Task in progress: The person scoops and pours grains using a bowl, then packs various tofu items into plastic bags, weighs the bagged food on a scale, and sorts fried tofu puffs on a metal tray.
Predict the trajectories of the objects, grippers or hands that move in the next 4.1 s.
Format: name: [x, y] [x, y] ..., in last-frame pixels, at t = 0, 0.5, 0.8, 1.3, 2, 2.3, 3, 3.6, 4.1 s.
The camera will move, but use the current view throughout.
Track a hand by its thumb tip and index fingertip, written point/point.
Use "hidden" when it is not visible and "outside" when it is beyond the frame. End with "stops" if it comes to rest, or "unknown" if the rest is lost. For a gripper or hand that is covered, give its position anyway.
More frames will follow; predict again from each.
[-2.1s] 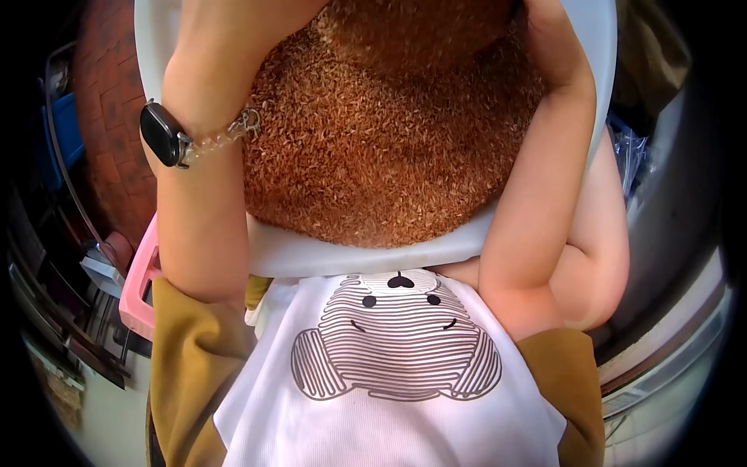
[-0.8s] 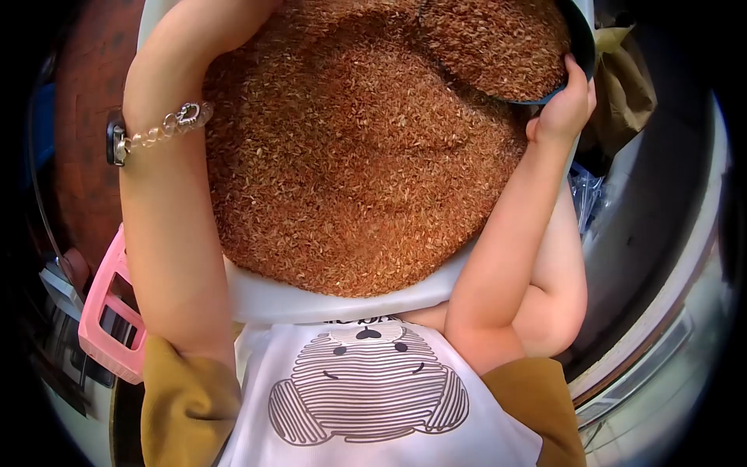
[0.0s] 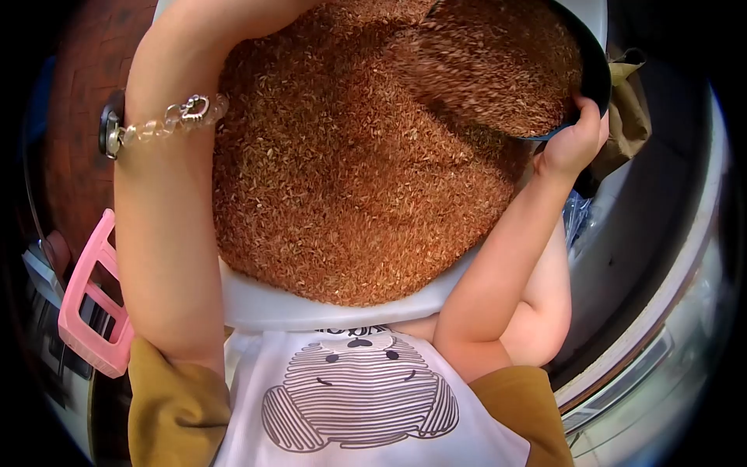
blue plastic bowl: [519, 65] [509, 95] [534, 80] [524, 86] [551, 102] [573, 92] [612, 126] [682, 235] [648, 152]
right hand: [581, 93]/[577, 66] [580, 99]/[570, 70] [590, 95]/[587, 74] [609, 86]/[601, 52] [614, 121]/[617, 100] [639, 136]/[644, 112] [654, 228]/[676, 201] [670, 285]/[687, 287] [665, 237]/[686, 244]

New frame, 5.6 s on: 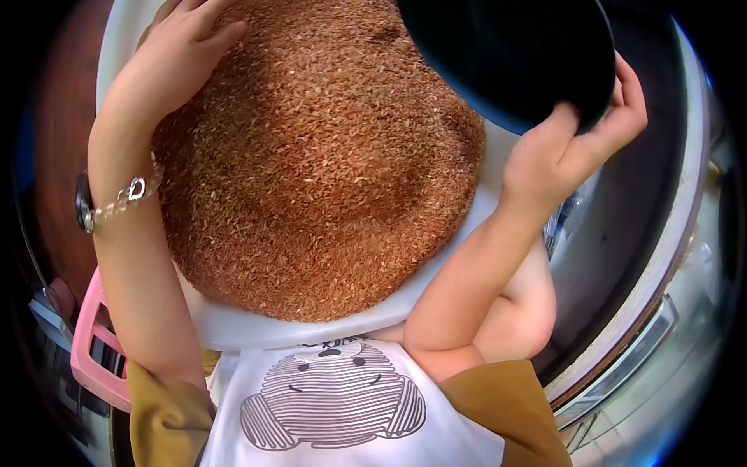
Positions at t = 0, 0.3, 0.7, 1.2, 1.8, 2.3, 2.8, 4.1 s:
blue plastic bowl: [511, 53] [552, 81] [547, 84] [548, 106] [470, 172] [416, 199] [412, 178] [304, 102]
left hand: [229, 24]/outside [238, 32]/[235, 8] [238, 33]/[235, 7] [242, 32]/[238, 7] [241, 34]/[240, 16] outside outside outside
right hand: [574, 96]/[611, 57] [600, 113]/[650, 100] [603, 125]/[638, 99] [602, 138]/[622, 131] [524, 123]/[519, 105] [442, 117]/[435, 100] [369, 216]/[385, 177] [265, 154]/[277, 88]

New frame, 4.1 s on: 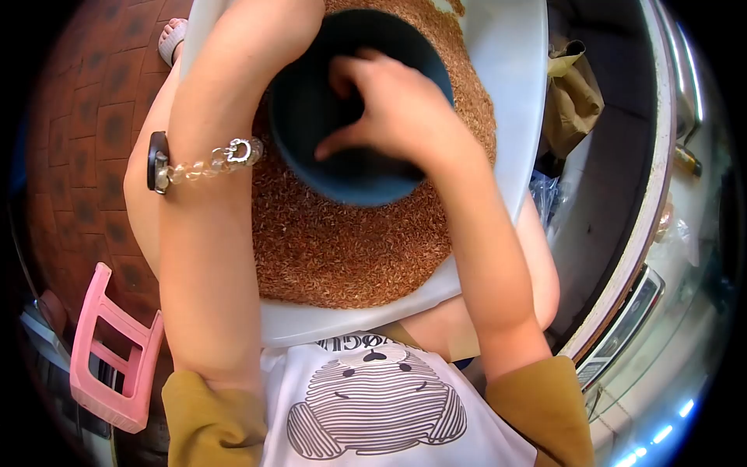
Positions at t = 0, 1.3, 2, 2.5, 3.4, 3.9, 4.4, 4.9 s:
blue plastic bowl: [360, 107] [380, 225] [354, 236] [374, 217] [384, 225] stops
left hand: outside outside [328, 36]/[316, 23] outside [570, 290]/[567, 275] [568, 283]/[574, 254] [569, 338]/[590, 315] [411, 355]/[437, 355]
right hand: [334, 150]/[347, 92] [353, 228]/[343, 199] [329, 241]/[322, 219] [368, 247]/[364, 220] [528, 34]/[552, 43] [544, 47]/[554, 47] [572, 77]/[579, 75] [581, 253]/[598, 251]

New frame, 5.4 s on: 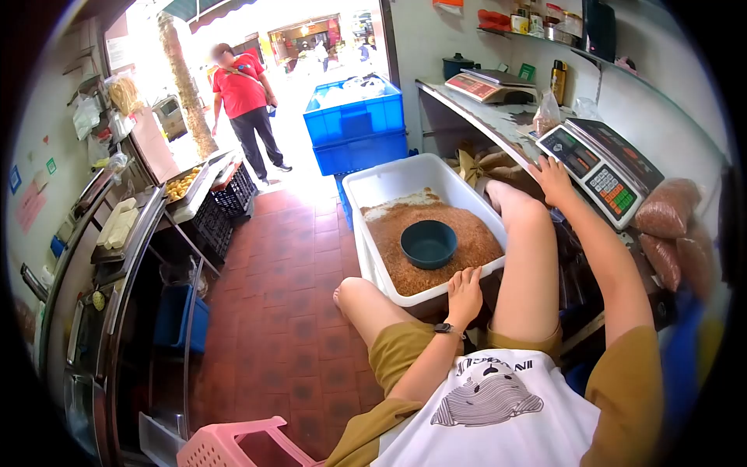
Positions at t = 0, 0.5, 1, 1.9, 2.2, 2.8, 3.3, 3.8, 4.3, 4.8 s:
clear plastic bag: hidden hidden hidden hidden hidden hidden hidden hidden [122, 125] [162, 123]
left hand: [478, 288]/[479, 267] [474, 285]/[476, 271] [478, 267]/[484, 262] [274, 347]/[267, 345] [206, 303]/[204, 300] [197, 237]/[204, 231] [130, 172]/[129, 171] [126, 127]/[116, 136] [123, 126]/[121, 125] [164, 122]/[165, 124]
right hand: [548, 190]/[531, 167] [549, 186]/[530, 164] [549, 186]/[527, 157] [523, 184]/[505, 152] [368, 259]/[361, 234] [339, 248]/[346, 223] [277, 138]/[281, 131] [197, 130]/[199, 128] [197, 119]/[196, 119] [190, 120]/[191, 122]

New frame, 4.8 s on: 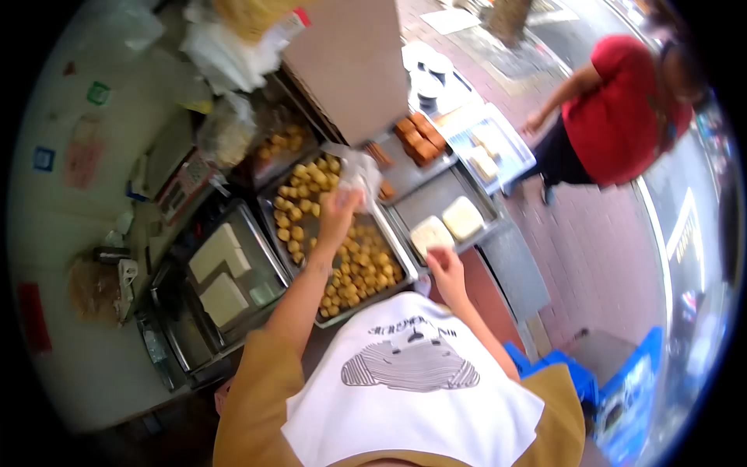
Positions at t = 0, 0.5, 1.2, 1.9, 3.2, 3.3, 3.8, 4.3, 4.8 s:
clear plastic bag: [357, 175] [440, 331] [573, 246] [603, 201] [475, 127] [476, 129] [477, 133] [483, 107] [572, 140]
small white tofu block: [480, 140] [480, 140] [480, 140] [480, 140] [479, 136] [479, 137] [477, 138] [477, 111] [556, 162]
left hand: [358, 192]/[361, 196] [412, 309]/[416, 288] [583, 226]/[578, 228] [581, 203]/[578, 203] [483, 137]/[471, 127] [484, 138]/[474, 131] [485, 138]/[473, 134] [477, 110]/[476, 112] [554, 153]/[562, 153]
right hand: [429, 259]/[430, 252] [465, 319]/[460, 318] [575, 248]/[575, 242] [614, 170]/[609, 171] [484, 139]/[474, 124] [485, 139]/[476, 126] [486, 139]/[475, 126] [498, 99]/[490, 96] [591, 118]/[595, 114]

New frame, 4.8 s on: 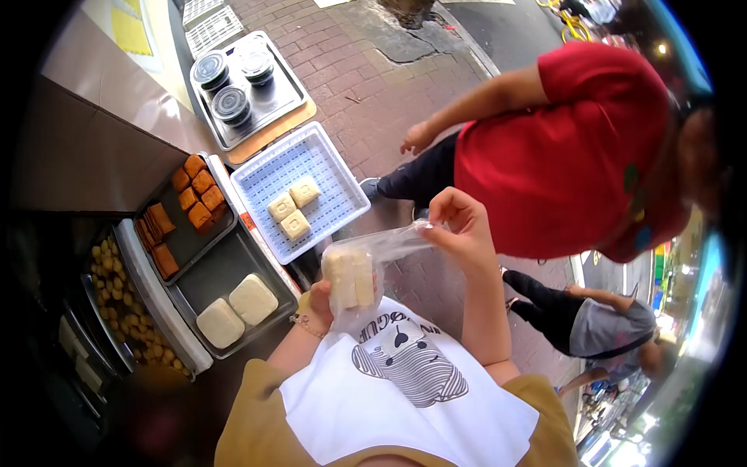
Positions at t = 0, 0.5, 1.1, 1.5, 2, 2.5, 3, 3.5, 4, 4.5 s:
clear plastic bag: [362, 269] [463, 366] [463, 376] [435, 378] [402, 394] [289, 410] [194, 462] [199, 458] [180, 324] [191, 326]
small white tofu block: [349, 276] [441, 349] [434, 364] [412, 376] [372, 394] [270, 411] [199, 460] [202, 460] [177, 319] [187, 321]
left hand: [325, 283]/[362, 262] [423, 340]/[434, 320] [411, 352]/[423, 337] [395, 365]/[403, 349] [350, 379]/[367, 364] [257, 401]/[277, 388] [195, 449]/[204, 442] [226, 409]/[236, 402] [231, 453]/[234, 448] [174, 445]/[176, 441]
right hand: [422, 229]/[436, 219] [494, 382]/[497, 360] [489, 373]/[495, 362] [478, 352]/[479, 349] [439, 385]/[444, 373] [342, 435]/[346, 422] [195, 463]/[198, 454] [191, 434]/[204, 437] [199, 328]/[204, 322] [212, 350]/[219, 336]

